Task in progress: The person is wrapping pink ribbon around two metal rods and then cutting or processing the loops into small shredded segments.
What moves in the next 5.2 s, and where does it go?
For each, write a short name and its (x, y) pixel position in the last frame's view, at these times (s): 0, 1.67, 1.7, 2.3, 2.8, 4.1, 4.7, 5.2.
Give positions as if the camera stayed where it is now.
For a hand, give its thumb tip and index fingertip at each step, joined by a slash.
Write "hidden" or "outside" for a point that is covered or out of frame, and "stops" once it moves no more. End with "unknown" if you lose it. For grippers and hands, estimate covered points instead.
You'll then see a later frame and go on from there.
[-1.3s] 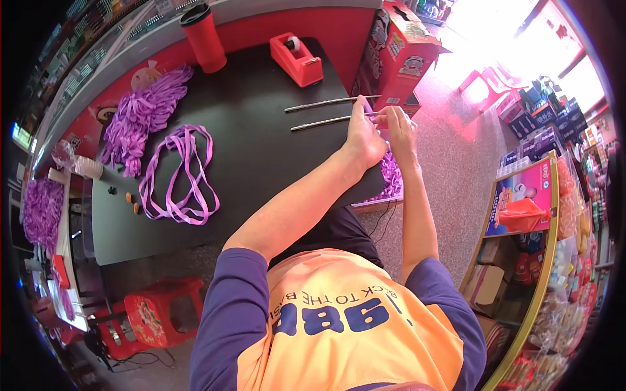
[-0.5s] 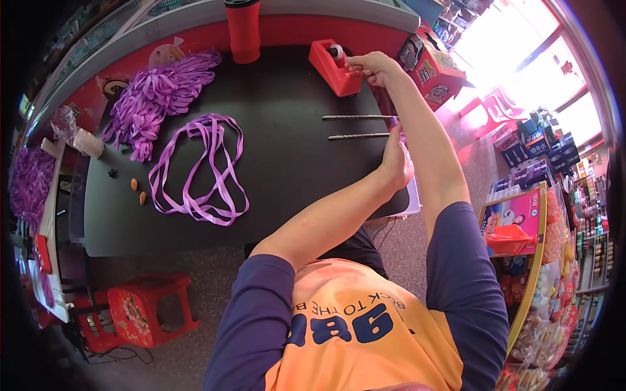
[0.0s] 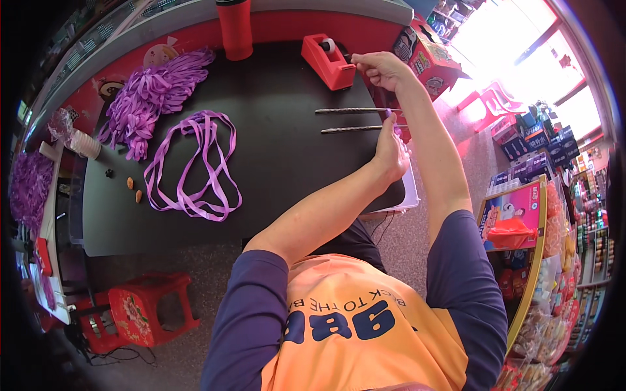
piece of clear tape: (348, 59) (416, 133) (415, 133) (418, 137) (416, 137) (390, 122) hidden hidden
left hand: (389, 112)/(399, 119) (414, 134)/(410, 128) (413, 134)/(409, 128) (414, 134)/(410, 128) (412, 134)/(406, 127) (415, 142)/(400, 120) (411, 147)/(404, 129) (411, 148)/(402, 128)
right hand: (354, 56)/(354, 62) (422, 120)/(412, 127) (423, 120)/(412, 125) (429, 137)/(421, 134) (423, 140)/(420, 138) (389, 118)/(395, 116) (386, 125)/(377, 121) (396, 117)/(388, 120)

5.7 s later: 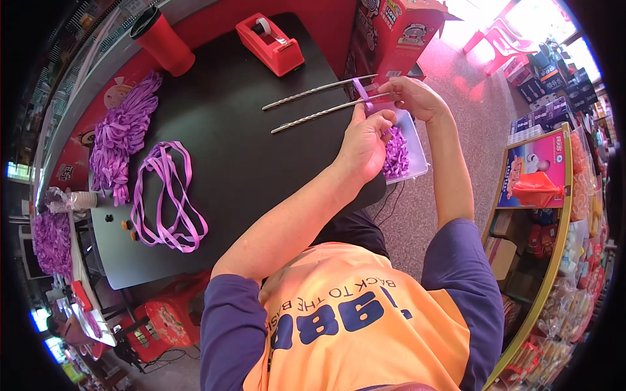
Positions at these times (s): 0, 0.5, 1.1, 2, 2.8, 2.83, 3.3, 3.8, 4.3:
purple ribbon: (363, 95) (363, 94) (364, 94) (367, 95) (363, 93) (363, 92) (362, 94) (394, 85) hidden
left hand: (388, 123)/(380, 98) (388, 123)/(380, 98) (386, 123)/(378, 98) (394, 120)/(379, 92) (389, 113)/(382, 94) (389, 115)/(384, 97) (340, 118)/(334, 85) (350, 122)/(337, 88) (357, 118)/(342, 82)
right hand: (390, 78)/(378, 88) (374, 85)/(369, 88) (353, 91)/(346, 94) (365, 90)/(371, 87) (362, 89)/(361, 96) (362, 88)/(362, 96) (356, 70)/(354, 67) (386, 76)/(384, 82) (402, 45)/(407, 42)

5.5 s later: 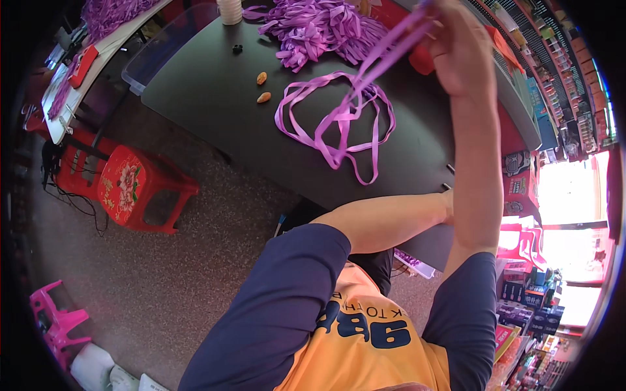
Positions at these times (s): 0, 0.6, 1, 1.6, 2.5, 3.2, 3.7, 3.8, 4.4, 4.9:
purple ribbon: (383, 57) (485, 265) (467, 253) (466, 198) (453, 196) (446, 196) (423, 199) stops
left hand: (489, 217)/(497, 206) (477, 204)/(483, 201) (481, 197)/(483, 194) (482, 197)/(482, 192) (477, 198)/(475, 195) stops
right hand: (446, 3)/(421, 1) (540, 237)/(541, 225) (498, 227)/(495, 221) (483, 215)/(482, 211) (466, 210)/(467, 201) (455, 200)/(453, 195) (405, 218)/(404, 217) (403, 219)/(402, 218) (406, 232)/(411, 232) (400, 235)/(404, 233)

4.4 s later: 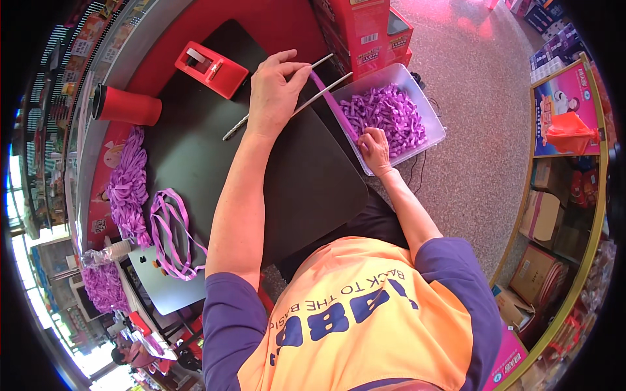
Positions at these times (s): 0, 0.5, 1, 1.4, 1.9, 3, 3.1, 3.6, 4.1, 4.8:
purple ribbon: (335, 109) (334, 107) (358, 132) (377, 145) (280, 26) (335, 87) (340, 104) (345, 111) (305, 57) (326, 87)
left hand: (307, 68)/(305, 63) (305, 68)/(304, 63) (307, 66)/(304, 65) (310, 63)/(308, 63) (310, 74)/(309, 67) (305, 83)/(305, 74) stops
right hand: (362, 143)/(362, 140) (361, 151)/(360, 148) (408, 196)/(404, 193) (459, 235)/(447, 229) unknown

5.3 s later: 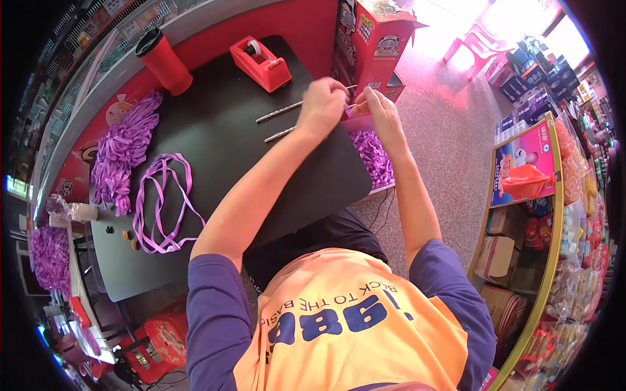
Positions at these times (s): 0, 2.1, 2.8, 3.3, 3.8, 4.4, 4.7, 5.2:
piece of clear tape: hidden (281, 56) (284, 61) (368, 101) (372, 109) (375, 109) (381, 103) (386, 103)
left hand: (343, 97)/(349, 97) (350, 100)/(371, 95) (345, 100)/(369, 96) (370, 106)/(364, 102) (370, 110)/(363, 106) (372, 112)/(364, 106) stops
right hand: (370, 90)/(361, 104) (294, 58)/(295, 65) (288, 64)/(293, 69) (362, 76)/(369, 100) (370, 99)/(377, 118) (377, 93)/(377, 114) (403, 92)/(388, 95) (396, 105)/(392, 103)

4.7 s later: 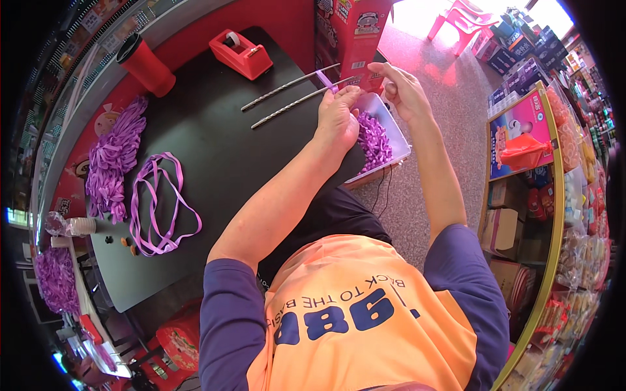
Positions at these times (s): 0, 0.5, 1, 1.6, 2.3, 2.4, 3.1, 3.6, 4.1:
piece of clear tape: (364, 78) (370, 78) (330, 79) (333, 83) hidden hidden hidden hidden hidden
left hand: (356, 87)/(347, 84) (359, 88)/(349, 81) (366, 96)/(346, 79) (367, 96)/(343, 79) (362, 104)/(347, 85) (363, 105)/(348, 86) (362, 107)/(347, 87) stops
right hand: (385, 65)/(371, 70) (380, 79)/(376, 77) (326, 77)/(331, 78) (329, 83)/(338, 76) (341, 93)/(323, 87) (351, 93)/(334, 82) (340, 65)/(335, 80) (347, 66)/(340, 78) (336, 83)/(330, 85)

